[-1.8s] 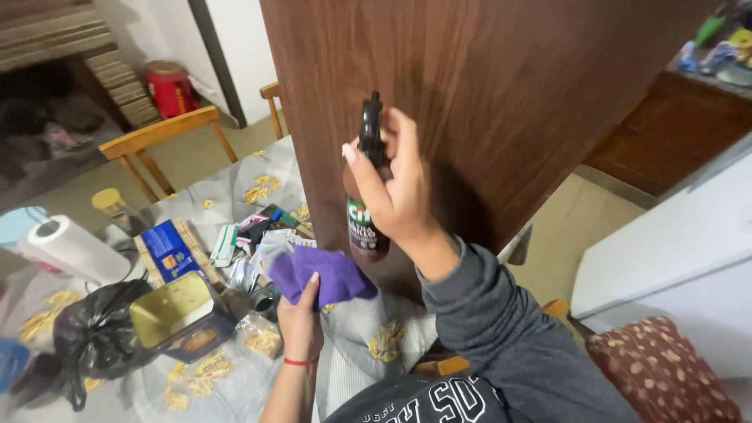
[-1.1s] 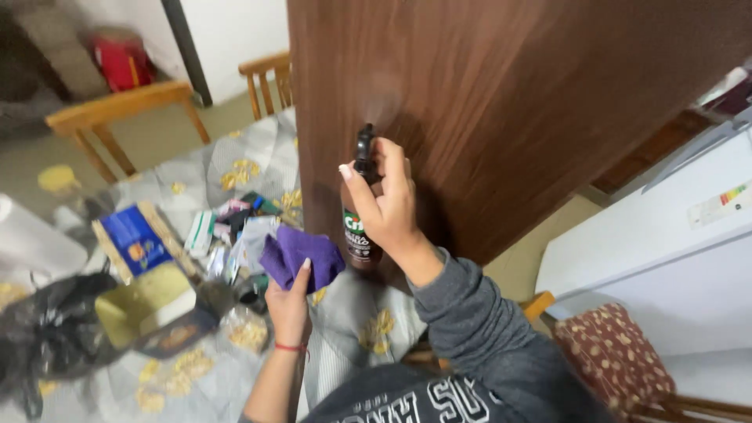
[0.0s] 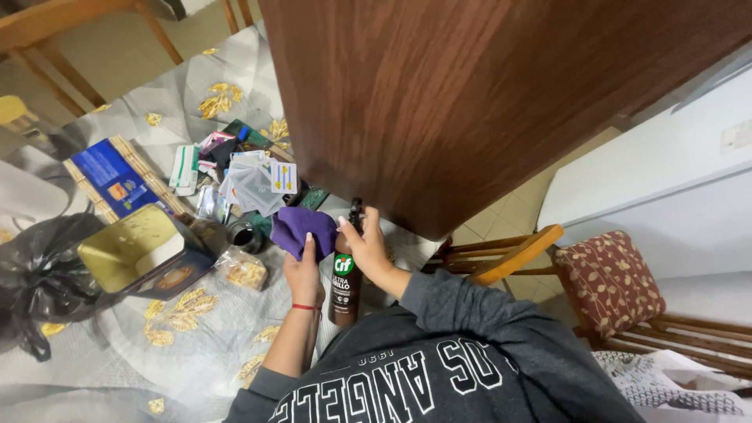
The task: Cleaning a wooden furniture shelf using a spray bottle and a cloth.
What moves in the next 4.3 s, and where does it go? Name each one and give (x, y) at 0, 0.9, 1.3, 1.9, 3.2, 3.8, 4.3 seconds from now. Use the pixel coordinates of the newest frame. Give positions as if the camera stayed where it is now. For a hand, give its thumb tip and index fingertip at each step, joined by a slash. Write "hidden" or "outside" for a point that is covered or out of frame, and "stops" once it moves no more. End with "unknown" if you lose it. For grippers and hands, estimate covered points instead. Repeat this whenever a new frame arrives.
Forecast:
brown Cif spray bottle: (344, 273) (445, 227) (513, 154) (565, 14) outside (297, 172) (279, 227)
purple cloth: (303, 231) (351, 224) (371, 195) (368, 184) (337, 197) (300, 241) (271, 250)
left hand: (307, 236)/(309, 230) (353, 229)/(358, 228) (374, 206)/(377, 203) (368, 193)/(371, 191) (340, 203)/(341, 203) (303, 249)/(306, 249) (277, 259)/(279, 259)
right hand: (342, 222)/(354, 210) (435, 206)/(453, 180) (507, 136)/(546, 102) outside outside (296, 189)/(307, 155) (289, 230)/(296, 195)

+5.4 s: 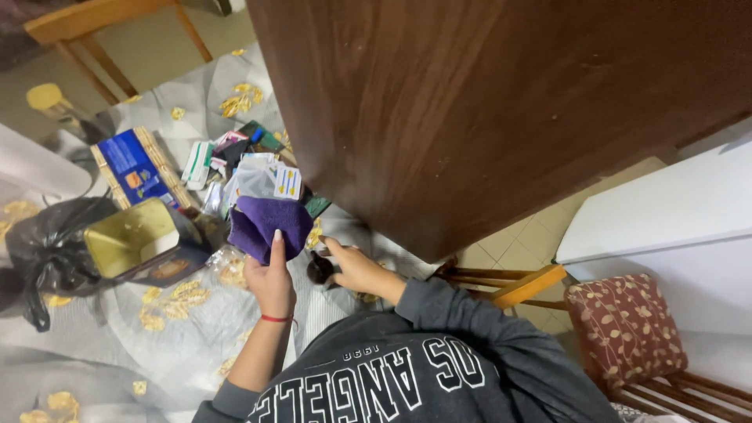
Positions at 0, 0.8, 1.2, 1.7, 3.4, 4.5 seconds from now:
purple cloth: (270, 227) (427, 238) (547, 186) (528, 51) hidden (425, 8)
left hand: (276, 236)/(278, 232) (414, 245)/(412, 235) (384, 240)/(376, 220) (386, 254)/(386, 241) (411, 250)/(409, 239) (325, 59)/(281, 8)
right hand: (326, 278)/(323, 240) (429, 291)/(425, 238) (524, 222)/(571, 186) (524, 114)/(573, 19) unknown

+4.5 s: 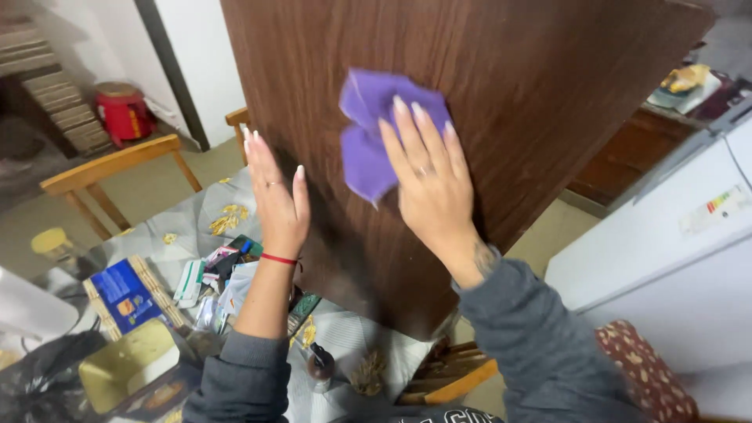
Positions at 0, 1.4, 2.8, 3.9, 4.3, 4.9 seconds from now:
purple cloth: (388, 127) hidden (354, 216) (395, 282) (444, 229) (430, 255)
left hand: (299, 171)/(256, 137) (261, 205)/(236, 177) (268, 253)/(274, 233) (335, 271)/(354, 272) (354, 290)/(366, 295) (368, 308)/(376, 315)

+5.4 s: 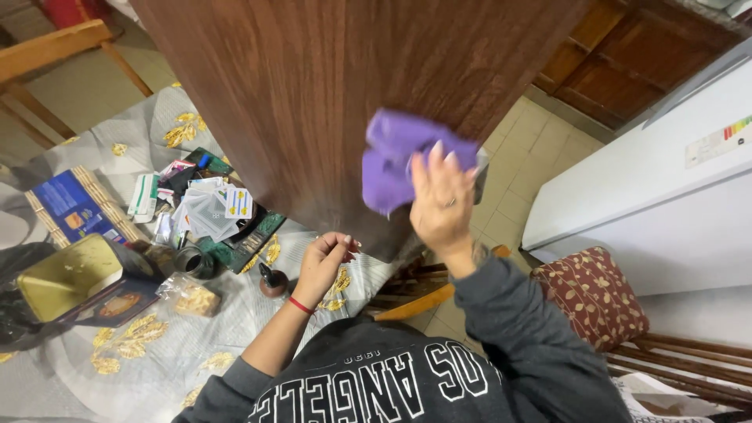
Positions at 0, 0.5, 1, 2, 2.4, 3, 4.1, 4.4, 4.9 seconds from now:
purple cloth: (409, 159) (427, 23) (374, 214) (333, 158) (339, 239) (373, 255) (279, 229) (180, 190) (52, 153)
left hand: (347, 239)/(355, 246) (356, 250)/(363, 256) (346, 244)/(358, 258) (316, 262)/(326, 271) (314, 265)/(324, 274) (308, 272)/(318, 279) (183, 231)/(196, 238) (177, 231)/(189, 237) (149, 247)/(162, 251)
right hand: (424, 180)/(417, 157) (513, 27)/outside (386, 230)/(374, 204) (352, 179)/(334, 153) (348, 256)/(334, 237) (357, 273)/(356, 263) (283, 248)/(273, 228) (200, 209)/(181, 183) (71, 168)/(42, 139)

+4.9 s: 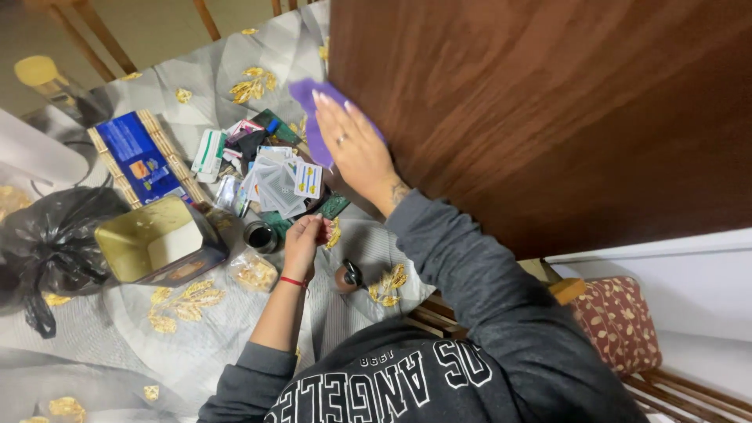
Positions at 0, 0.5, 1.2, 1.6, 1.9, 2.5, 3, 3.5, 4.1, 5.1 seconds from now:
purple cloth: (323, 118) (313, 182) (360, 211) (391, 218) (389, 224) (627, 128) (590, 220) (518, 270) (585, 267) outside
left hand: (316, 217)/(326, 223) (305, 241)/(315, 245) (328, 231)/(337, 234) (319, 211)/(328, 215) (296, 213)/(306, 217) (408, 220)/(418, 227) (453, 237)/(462, 247) (458, 248)/(467, 259) (492, 256)/(500, 265) (497, 259)/(505, 267)
right hand: (332, 136)/(321, 103) (322, 201)/(307, 177) (365, 230)/(359, 210) (382, 234)/(384, 220) (393, 242)/(393, 231) (638, 157)/(633, 121) (605, 234)/(598, 207) (521, 284)/(512, 273) (602, 279)/(591, 253) outside

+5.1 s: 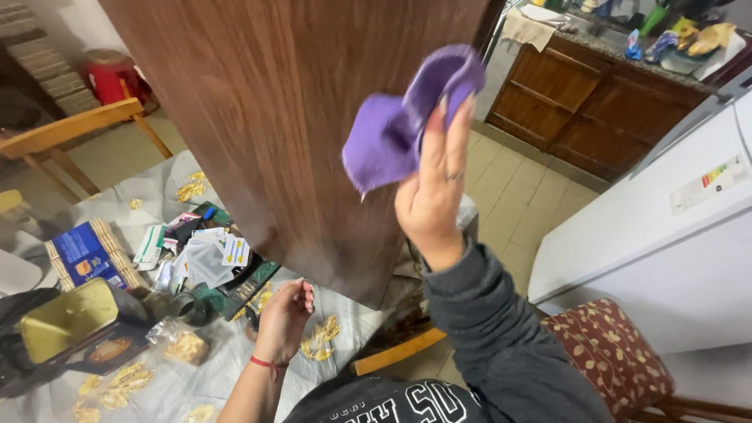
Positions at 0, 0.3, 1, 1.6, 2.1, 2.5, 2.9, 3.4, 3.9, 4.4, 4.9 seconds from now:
purple cloth: (405, 123) (377, 30) (373, 127) outside (347, 13) outside outside (289, 83) (347, 25) outside (304, 43)
left hand: (296, 284)/(305, 290) (296, 271)/(304, 277) (296, 264)/(303, 268) (319, 244)/(325, 250) (334, 222)/(341, 229) (330, 231)/(336, 237) (327, 236)/(333, 242) (321, 239)/(327, 246) (319, 244)/(325, 250) (333, 243)/(340, 248) (330, 241)/(337, 247)
right hand: (428, 164)/(440, 110) (431, 57)/outside (397, 154)/(404, 110) (412, 51)/outside (375, 41)/outside (419, 36)/outside outside (312, 96)/(275, 49) (370, 49)/outside outside (309, 49)/outside

